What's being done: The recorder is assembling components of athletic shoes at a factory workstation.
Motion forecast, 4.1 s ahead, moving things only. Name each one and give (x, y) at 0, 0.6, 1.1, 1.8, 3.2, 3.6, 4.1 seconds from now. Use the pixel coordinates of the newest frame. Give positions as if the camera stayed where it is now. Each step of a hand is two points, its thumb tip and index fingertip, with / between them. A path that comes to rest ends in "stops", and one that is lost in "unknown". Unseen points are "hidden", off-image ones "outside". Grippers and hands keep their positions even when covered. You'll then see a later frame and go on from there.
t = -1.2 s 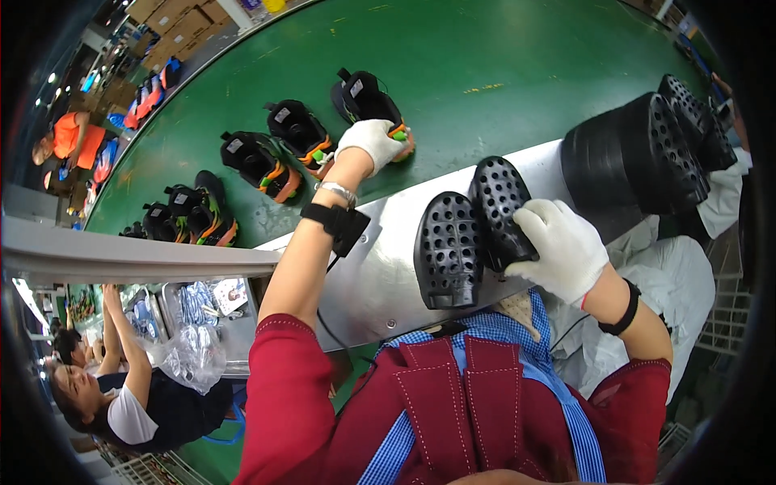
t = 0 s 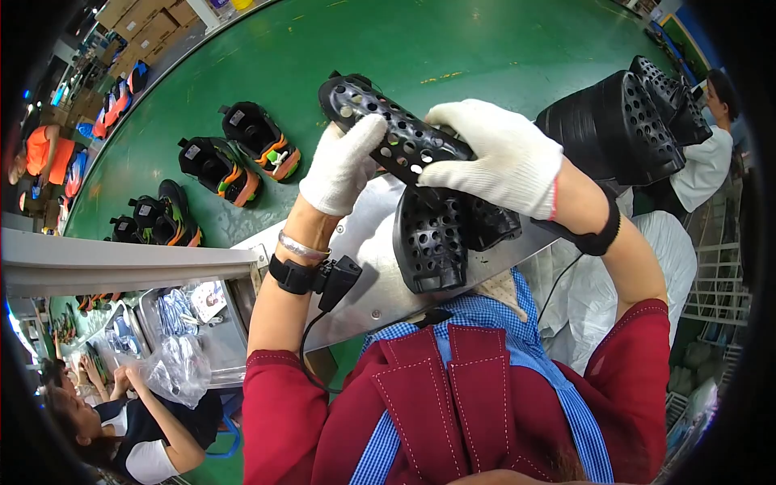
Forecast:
black sneaker with orange and green sole: (342, 97) (342, 97) (333, 114) (329, 120) (273, 134) stops
black perforated plastic shoe insert: (398, 133) (387, 115) hidden hidden hidden hidden hidden
left hand: (377, 118)/(386, 110) (371, 148)/(362, 128) (372, 155)/(364, 141) (373, 151)/(359, 153) (302, 151)/(284, 111) (391, 285)/(376, 256) (389, 267)/(374, 240)
right hand: (434, 176)/(437, 124) (404, 110)/(436, 113) (347, 110)/(360, 109) (340, 120)/(342, 115) (579, 212)/(579, 206) (559, 187)/(557, 184) (547, 172)/(545, 165)

